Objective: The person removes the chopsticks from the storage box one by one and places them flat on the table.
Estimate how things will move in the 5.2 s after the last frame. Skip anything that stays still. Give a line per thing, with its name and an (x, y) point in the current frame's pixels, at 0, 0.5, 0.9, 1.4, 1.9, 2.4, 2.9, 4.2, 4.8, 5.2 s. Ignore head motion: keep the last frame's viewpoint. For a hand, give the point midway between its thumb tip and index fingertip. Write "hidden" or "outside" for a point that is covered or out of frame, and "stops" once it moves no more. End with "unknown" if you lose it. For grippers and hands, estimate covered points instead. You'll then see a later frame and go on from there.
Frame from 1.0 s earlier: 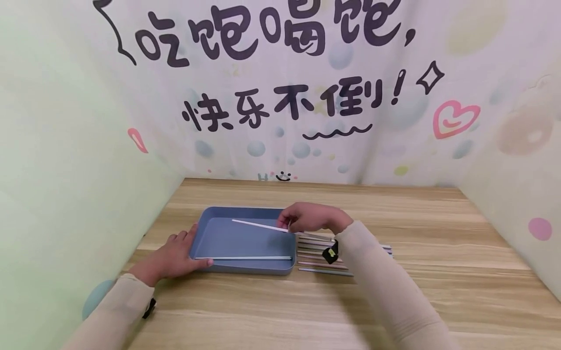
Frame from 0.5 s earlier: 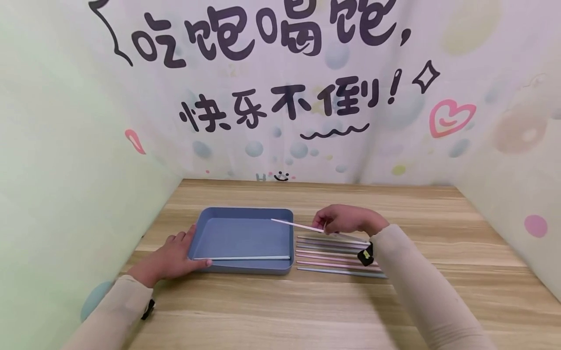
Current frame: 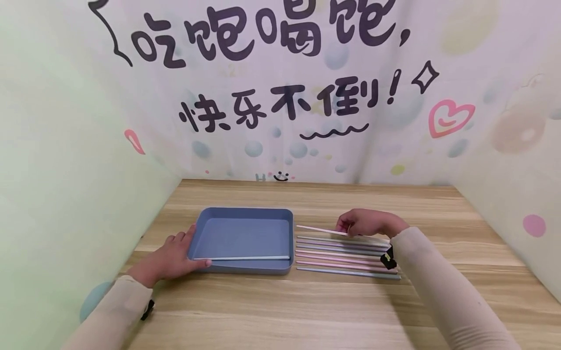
right hand: (344, 235) (342, 236) (342, 236) (341, 236) (322, 226) (287, 228) (257, 234) (240, 255) (242, 252) (243, 251)

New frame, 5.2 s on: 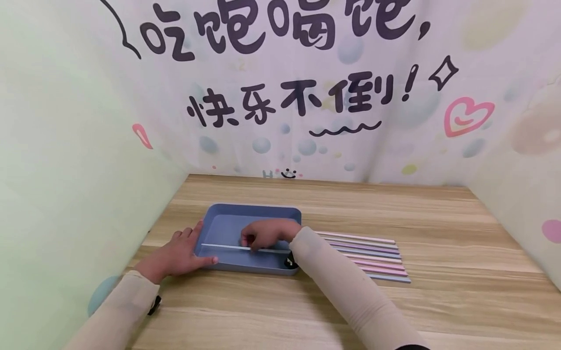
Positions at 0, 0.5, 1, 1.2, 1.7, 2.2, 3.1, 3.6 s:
pale blue chopstick: (251, 249) (249, 239) (267, 221) (286, 221) (336, 223) (352, 231) stops
right hand: (250, 249) (250, 239) (270, 222) (286, 221) (335, 225) (353, 231) stops

